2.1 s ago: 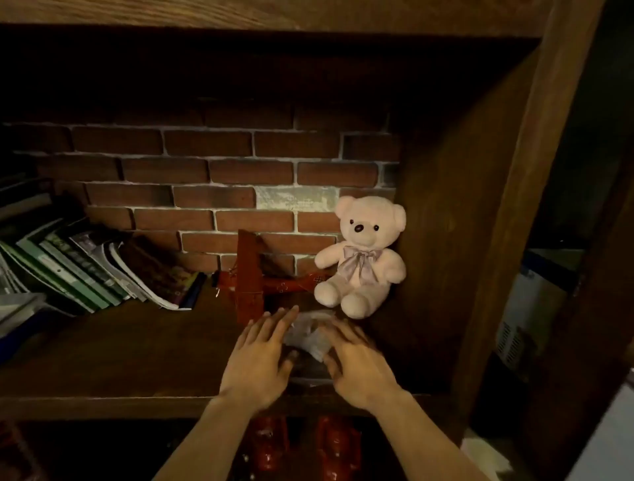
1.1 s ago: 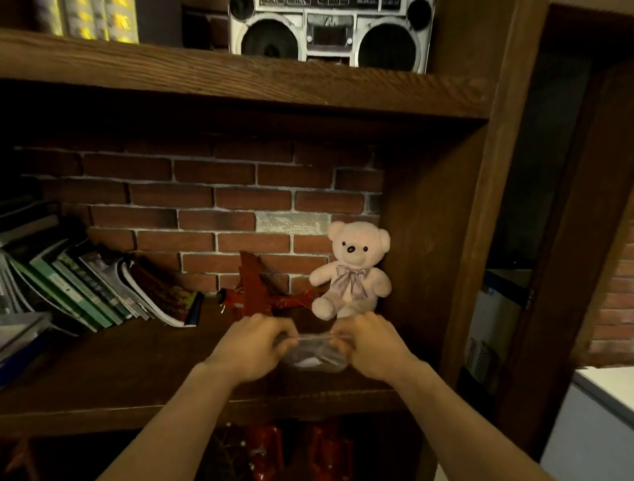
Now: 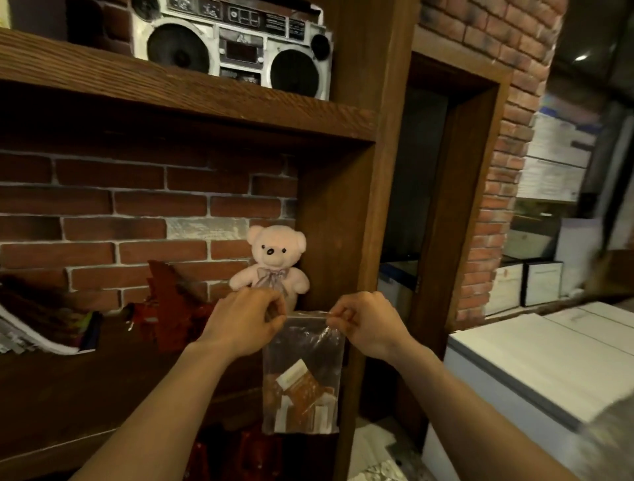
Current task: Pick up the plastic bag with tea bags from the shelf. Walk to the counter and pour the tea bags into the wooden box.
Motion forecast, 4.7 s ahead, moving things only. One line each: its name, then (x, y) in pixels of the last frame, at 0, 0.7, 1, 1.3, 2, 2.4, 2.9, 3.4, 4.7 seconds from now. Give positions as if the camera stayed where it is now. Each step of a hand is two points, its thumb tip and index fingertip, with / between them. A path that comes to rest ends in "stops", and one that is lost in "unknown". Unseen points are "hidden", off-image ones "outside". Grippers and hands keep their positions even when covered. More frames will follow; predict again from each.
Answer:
clear plastic zip bag: (302, 375) outside outside hidden hidden hidden hidden outside outside
bunch of orange tea bags: (301, 400) outside outside hidden hidden hidden hidden outside outside
left hand: (285, 316)/(281, 315) outside outside unknown
right hand: (328, 319)/(328, 322) outside outside unknown

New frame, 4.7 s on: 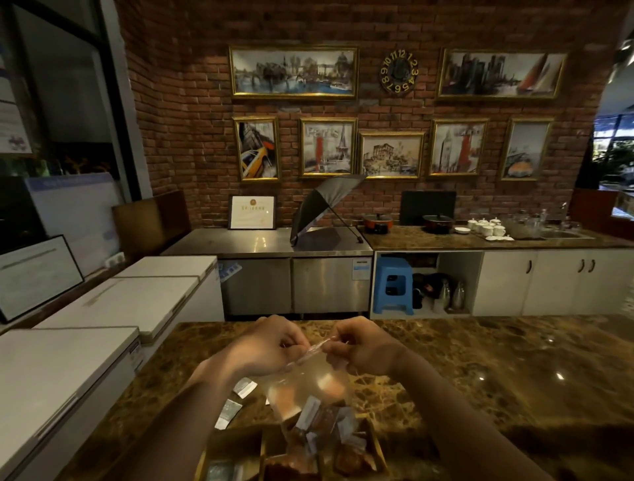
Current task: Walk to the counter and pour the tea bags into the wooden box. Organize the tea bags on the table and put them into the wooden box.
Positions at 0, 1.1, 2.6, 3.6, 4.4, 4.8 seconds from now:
clear plastic zip bag: (313, 402) (298, 405) (288, 395) (315, 355) (313, 402) (300, 419)
bunch of orange tea bags: (319, 426) (295, 439) (284, 420) (325, 378) (346, 398) (317, 377)
left hand: (304, 350)/(308, 358) (304, 345)/(309, 346) (267, 335)/(263, 336) (288, 301)/(294, 304) (257, 348)/(255, 344) (314, 380)/(313, 345)
right hand: (324, 343)/(326, 349) (305, 344)/(305, 350) (324, 351)/(325, 359) (324, 407)/(323, 375) (347, 390)/(351, 379) (324, 387)/(323, 358)

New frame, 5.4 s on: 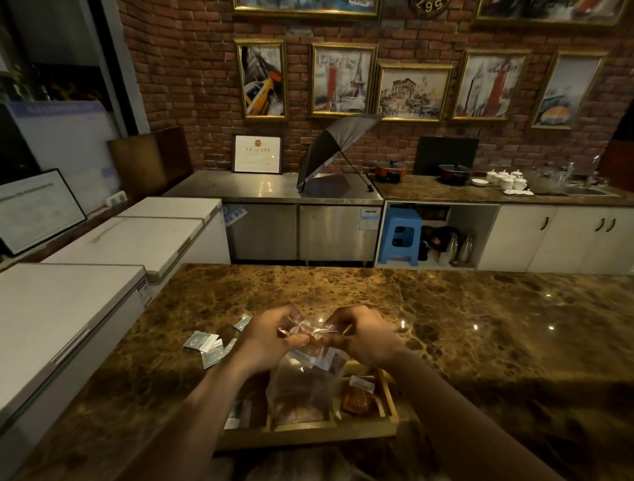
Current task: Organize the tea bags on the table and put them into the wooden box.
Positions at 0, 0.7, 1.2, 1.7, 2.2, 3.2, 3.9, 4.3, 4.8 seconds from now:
clear plastic zip bag: (303, 371) (297, 373) (299, 371) (329, 328) (365, 375) (388, 318) (483, 373) (483, 393) (492, 391)
bunch of orange tea bags: (315, 347) (307, 349) (300, 367) (336, 308) (358, 388) (351, 398) stops
left hand: (306, 337)/(302, 326) (301, 335)/(297, 329) (308, 325)/(307, 321) (332, 280)/(330, 276) (360, 329)/(358, 329) (364, 331)/(351, 300) (463, 359)/(459, 345) (474, 402)/(463, 359) (463, 398)/(453, 356)
right hand: (323, 337)/(326, 323) (320, 331)/(315, 332) (314, 333)/(313, 329) (341, 289)/(337, 279) (369, 330)/(365, 322) (434, 291)/(432, 289) (535, 376)/(538, 361) (526, 409)/(536, 386) (537, 412)/(548, 392)

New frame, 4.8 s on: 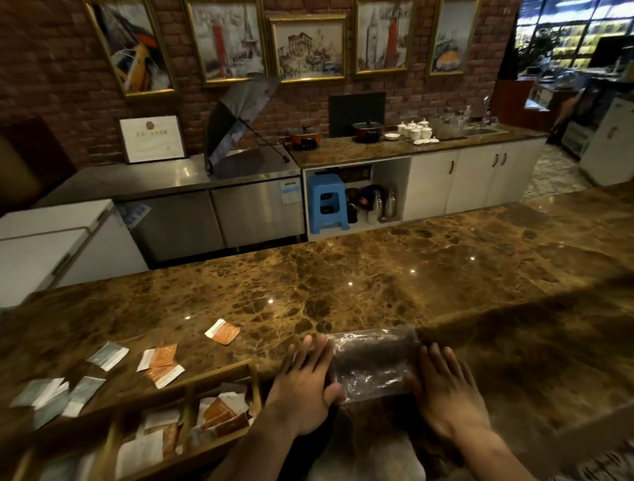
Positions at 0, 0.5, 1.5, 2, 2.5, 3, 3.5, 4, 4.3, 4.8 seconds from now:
orange tea bag: (157, 357) (157, 357) (157, 357) (159, 355) (173, 359) (151, 356) (158, 412) (162, 428) (162, 428) hidden
orange tea bag: (222, 331) (222, 331) (222, 331) (222, 330) (227, 334) (218, 330) (216, 394) (223, 398) (223, 398) hidden
left hand: (338, 377)/(329, 334) (166, 382)/(173, 351) (152, 440)/(154, 430) (142, 353)/(143, 337) (153, 363)/(160, 342) (134, 370)/(130, 344) (134, 436)/(140, 387) (120, 393)/(119, 363) (134, 370)/(150, 342) (154, 378)/(168, 353)
right hand: (410, 370)/(424, 344) (241, 396)/(237, 382) (213, 368)/(210, 354) (218, 329)/(218, 318) (220, 336)/(220, 333) (213, 319)/(215, 317) (197, 393)/(202, 378) (212, 357)/(217, 348) (202, 348)/(197, 341) (174, 336)/(177, 333)

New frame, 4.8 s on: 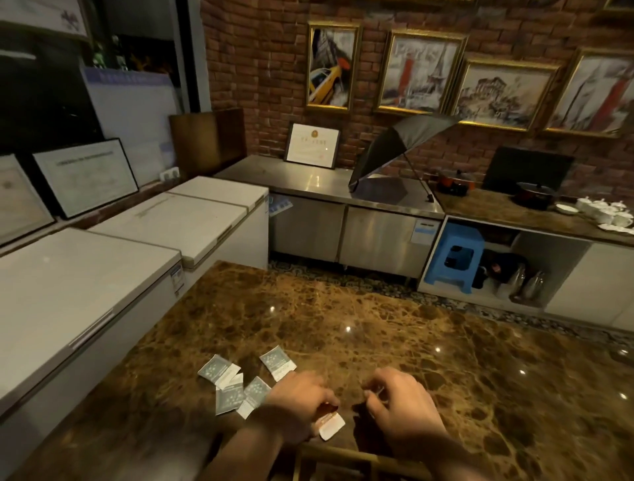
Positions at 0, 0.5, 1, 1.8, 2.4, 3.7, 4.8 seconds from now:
orange tea bag: (328, 423) (303, 415) (274, 402) outside hidden hidden hidden
gray-green tea bag: (277, 363) (277, 363) (272, 361) (311, 376) hidden hidden hidden
gray-green tea bag: (219, 371) (219, 371) (219, 371) (219, 371) (219, 371) (215, 371) outside
left hand: (321, 419)/(337, 396) (301, 411)/(299, 402) (269, 397)/(274, 389) outside (186, 465)/(187, 416) (189, 439)/(174, 399) (187, 439)/(173, 400)
right hand: (363, 390)/(362, 386) (306, 357)/(300, 346) (278, 371)/(278, 365) (313, 381)/(312, 378) outside/(255, 467) (213, 380)/(213, 356) (243, 438)/(244, 432)

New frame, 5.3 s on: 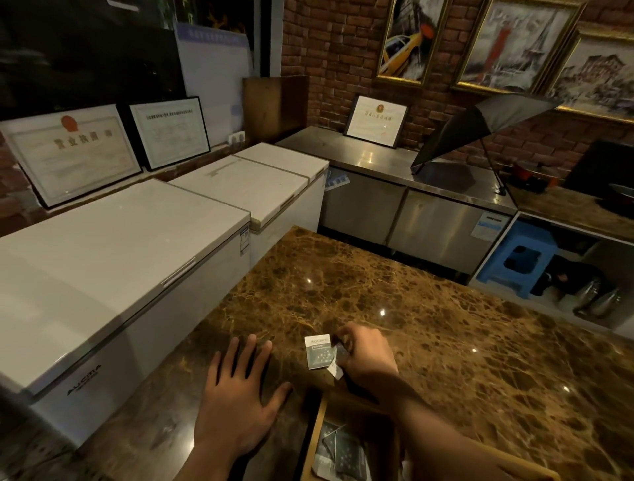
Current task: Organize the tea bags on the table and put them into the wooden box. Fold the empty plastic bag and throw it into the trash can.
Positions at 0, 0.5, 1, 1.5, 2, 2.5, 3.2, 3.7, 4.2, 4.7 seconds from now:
gray-green tea bag: (338, 361) (364, 359) (362, 456) (362, 456) (362, 456) hidden hidden hidden hidden hidden
gray-green tea bag: (318, 352) (318, 352) (318, 352) (313, 351) (337, 349) (340, 447) (340, 447) hidden hidden hidden
left hand: (287, 386)/(268, 346) (286, 387)/(268, 349) (286, 386)/(268, 347) (288, 389)/(269, 350) (287, 386)/(269, 347) (286, 386)/(266, 347) (393, 355)/(370, 311) outside/(580, 383) outside outside
right hand: (340, 352)/(337, 331) (371, 354)/(359, 326) (338, 352)/(333, 334) (316, 345)/(307, 323) (348, 349)/(339, 330) (370, 383)/(367, 358) (434, 389)/(448, 347) outside outside outside

